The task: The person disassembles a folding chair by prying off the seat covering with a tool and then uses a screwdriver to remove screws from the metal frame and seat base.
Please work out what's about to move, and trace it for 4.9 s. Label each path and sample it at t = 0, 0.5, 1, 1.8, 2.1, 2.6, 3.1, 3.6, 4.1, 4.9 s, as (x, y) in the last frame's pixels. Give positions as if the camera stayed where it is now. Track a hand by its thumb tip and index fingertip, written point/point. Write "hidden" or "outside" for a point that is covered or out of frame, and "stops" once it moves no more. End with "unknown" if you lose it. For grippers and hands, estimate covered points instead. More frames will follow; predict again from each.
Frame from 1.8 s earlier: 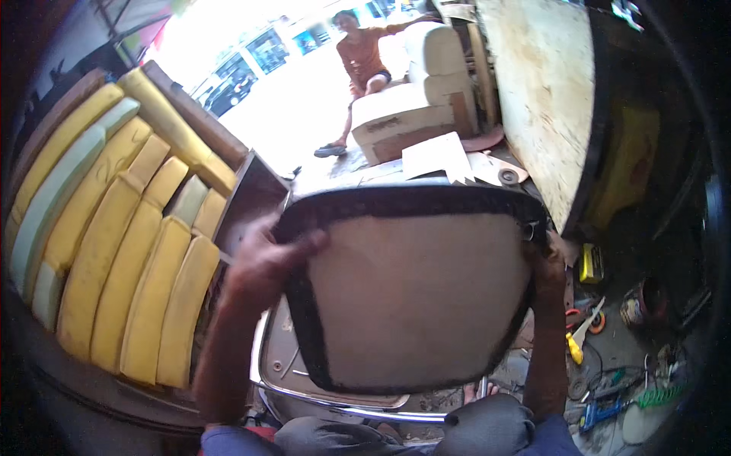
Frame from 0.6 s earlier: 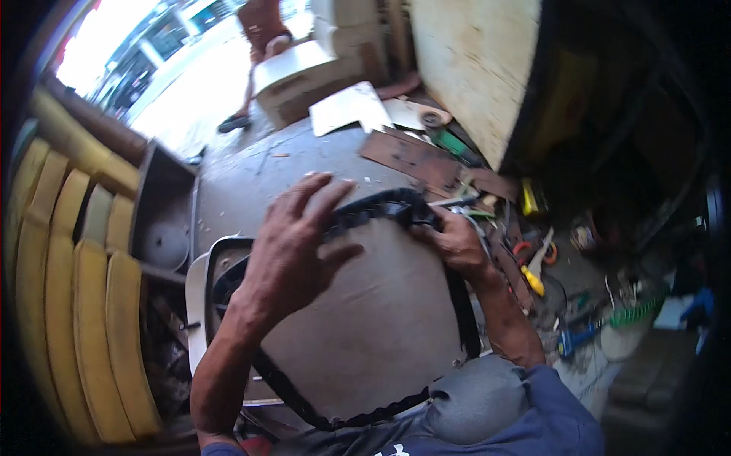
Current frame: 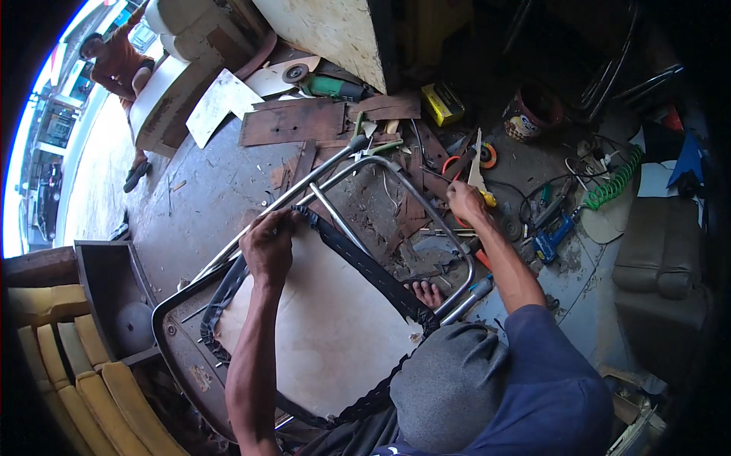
seat cushion with black vinyl cover and plywood back: (326, 317) (324, 318) (323, 317) (318, 317) (319, 316) (318, 319) (316, 321) (317, 321) (316, 321) (313, 325)
orange-handled scissors: (468, 162) (457, 192) (454, 195) (473, 206) (473, 178) (351, 194) (353, 236) (357, 217) (341, 209) (309, 199)
left hand: (294, 218)/(288, 211) (307, 236)/(308, 212) (303, 222)/(304, 216) (298, 228)/(296, 221) (293, 222)/(294, 219) (291, 215)/(287, 214) (294, 213)/(284, 216) (296, 211)/(286, 213) (296, 216)/(291, 217) (277, 198)/(270, 196)
right hand: (450, 193)/(450, 183) (475, 201)/(474, 187) (472, 215)/(472, 209) (500, 215)/(495, 218) (489, 208)/(483, 196) (394, 218)/(386, 205) (381, 234)/(373, 220) (378, 234)/(370, 190) (361, 221)/(359, 192) (327, 198)/(326, 182)

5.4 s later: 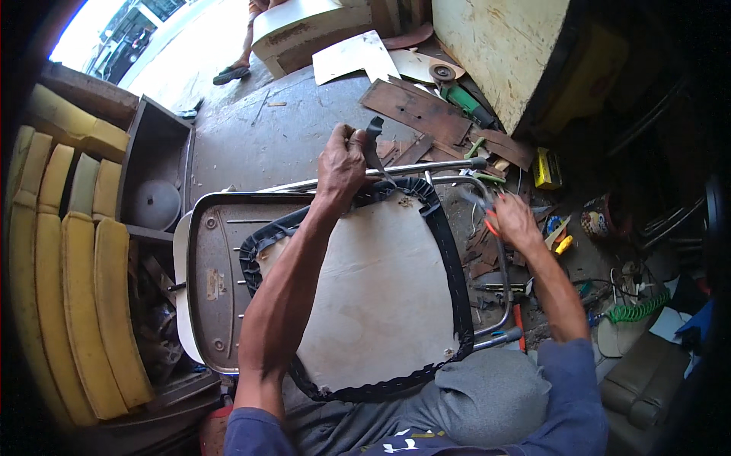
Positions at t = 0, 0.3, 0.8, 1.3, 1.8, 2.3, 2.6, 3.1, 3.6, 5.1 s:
seat cushion with black vinyl cover and plywood back: (363, 291) (362, 295) (354, 247) (177, 228) (136, 297) (200, 299) (195, 296) (200, 293) hidden hidden
metal folding chair: (226, 283) (226, 283) (226, 283) (226, 283) (226, 283) (226, 283) (261, 289) (266, 285) stops
orange-handled scissors: (487, 214) (521, 241) stops
scrap of black vinyl: (373, 141) (409, 155) hidden hidden hidden hidden hidden hidden hidden hidden
left hand: (365, 132)/(363, 142) (385, 161)/(382, 170) (396, 354)/(412, 335) (51, 311)/(42, 282) (88, 370)/(91, 362) (163, 338)/(165, 326) (180, 324)/(184, 314) (198, 320)/(210, 312) (198, 326)/(218, 319) (213, 254)/(213, 235)
right hand: (490, 218)/(497, 201) (425, 238)/(429, 223) (441, 199)/(448, 190) (172, 82)/(163, 25) (304, 165)/(307, 150) (351, 205)/(355, 206) (368, 209)/(375, 219) (353, 227)/(347, 239) (354, 226)/(346, 237) (357, 227)/(353, 239)

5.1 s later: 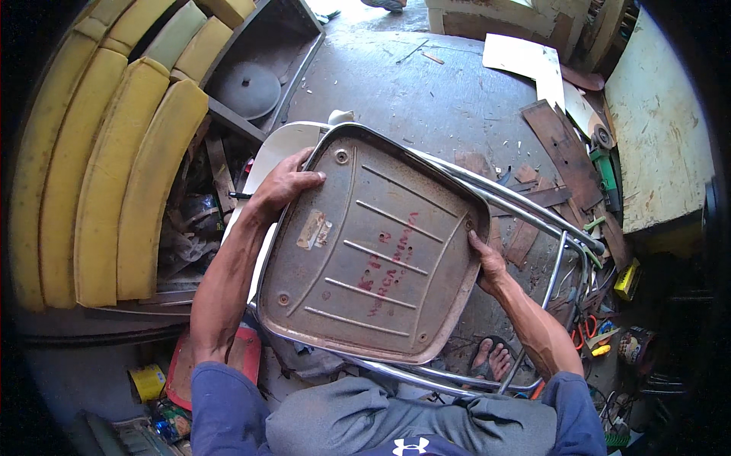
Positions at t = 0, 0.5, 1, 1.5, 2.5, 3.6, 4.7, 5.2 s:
metal folding chair: (375, 245) (375, 245) (373, 252) (374, 256) (375, 260) (373, 261) (384, 261) (374, 263)
left hand: (325, 179)/(327, 154) (323, 174)/(328, 163) (327, 165)/(325, 176) (331, 163)/(328, 171) (315, 161)/(349, 176) (313, 166)/(336, 176) (260, 273)/(280, 262) (301, 311)/(291, 293)

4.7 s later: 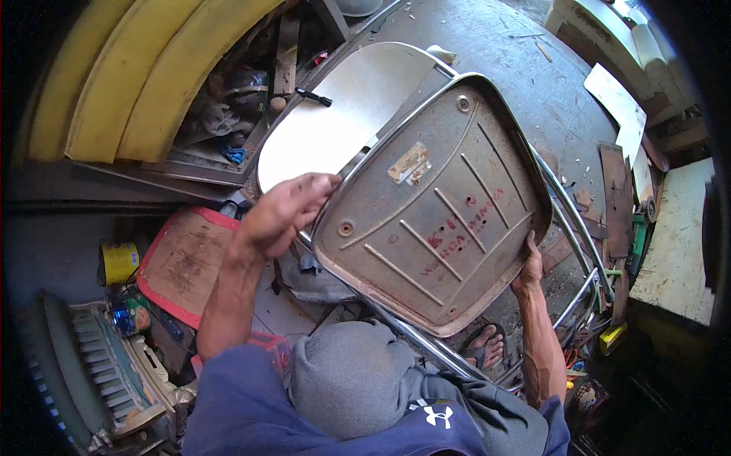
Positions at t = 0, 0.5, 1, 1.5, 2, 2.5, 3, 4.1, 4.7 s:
metal folding chair: (434, 212) (441, 213) (450, 213) (442, 216) (441, 208) (429, 208) (419, 200) (446, 206) (430, 208)
left hand: (329, 180)/(344, 174) (351, 238)/(341, 213) (355, 238)/(348, 222) (349, 238)/(346, 219) (331, 233)/(320, 215) (328, 224)/(322, 204) (318, 221)/(310, 198) (333, 241)/(314, 217) (352, 232)/(345, 212)
right hand: (532, 231)/(513, 224) (534, 229)/(515, 221) (538, 231)/(519, 224) (535, 230)/(515, 223) (539, 245)/(529, 249) (574, 305)/(572, 302) (562, 286)/(561, 282) (562, 183)/(563, 183) (470, 201)/(465, 186)

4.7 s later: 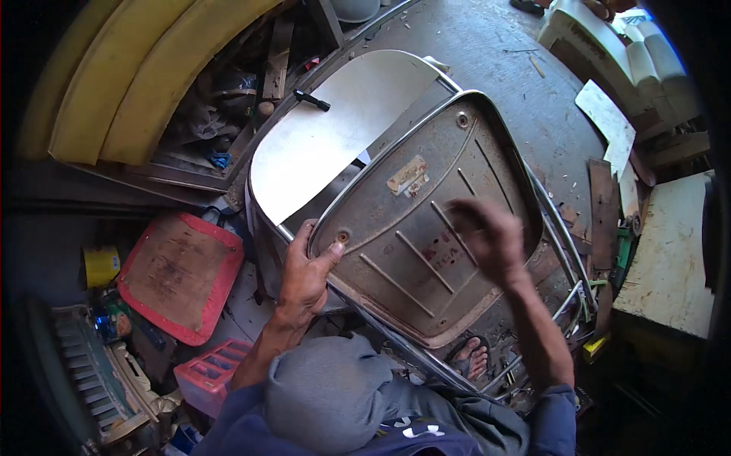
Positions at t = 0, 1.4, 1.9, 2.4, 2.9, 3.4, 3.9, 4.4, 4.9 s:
metal folding chair: (425, 222) (427, 221) (425, 219) (427, 218) (446, 219) (416, 218) (405, 209) (423, 222) (432, 227)
yellow-handled screwdriver: (550, 393) (550, 393) (550, 393) (550, 393) (550, 393) (550, 393) (550, 393) (579, 409) (543, 359)
left hand: (344, 243)/(337, 222) (341, 249)/(344, 221) (342, 249)/(344, 221) (338, 249)/(341, 220) (325, 248)/(331, 219) (297, 220)/(306, 205) (294, 214)/(304, 210) (308, 224)/(313, 212) (338, 245)/(337, 224)
right hand: (465, 217)/(461, 202) (363, 253)/(349, 234) (360, 254)/(351, 234) (349, 257)/(352, 240) (336, 244)/(348, 231) (581, 338)/(577, 337) (521, 395)/(531, 389) (600, 404)/(598, 399) (537, 377)/(544, 345)

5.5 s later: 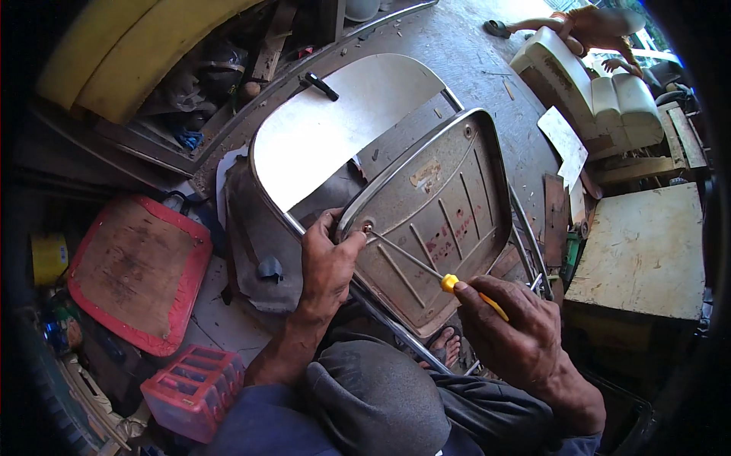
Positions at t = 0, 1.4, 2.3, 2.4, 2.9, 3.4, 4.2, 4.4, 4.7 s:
metal folding chair: (429, 222) (430, 221) (427, 222) (445, 229) (431, 220) (426, 218) (428, 225) (427, 214) (429, 216)
yellow-handled screwdriver: (452, 285) (435, 263) (438, 262) (455, 278) (440, 276) (436, 267) (438, 263) (421, 255) (443, 260)
small metal screw: (368, 228) (367, 227) (365, 228) (385, 230) (366, 226) stops
left hand: (363, 233)/(356, 214) (365, 232)/(361, 216) (359, 233)/(356, 215) (360, 233)/(357, 215) (362, 230)/(357, 209) (355, 223)/(354, 189) (350, 228)/(352, 195) stops
right hand: (472, 315)/(463, 284) (459, 299)/(460, 269) (466, 294)/(454, 256) (461, 301)/(459, 264) (462, 303)/(455, 252) (451, 304)/(455, 267) (451, 281)/(459, 267) (431, 297)/(418, 252) (453, 284)/(456, 281)

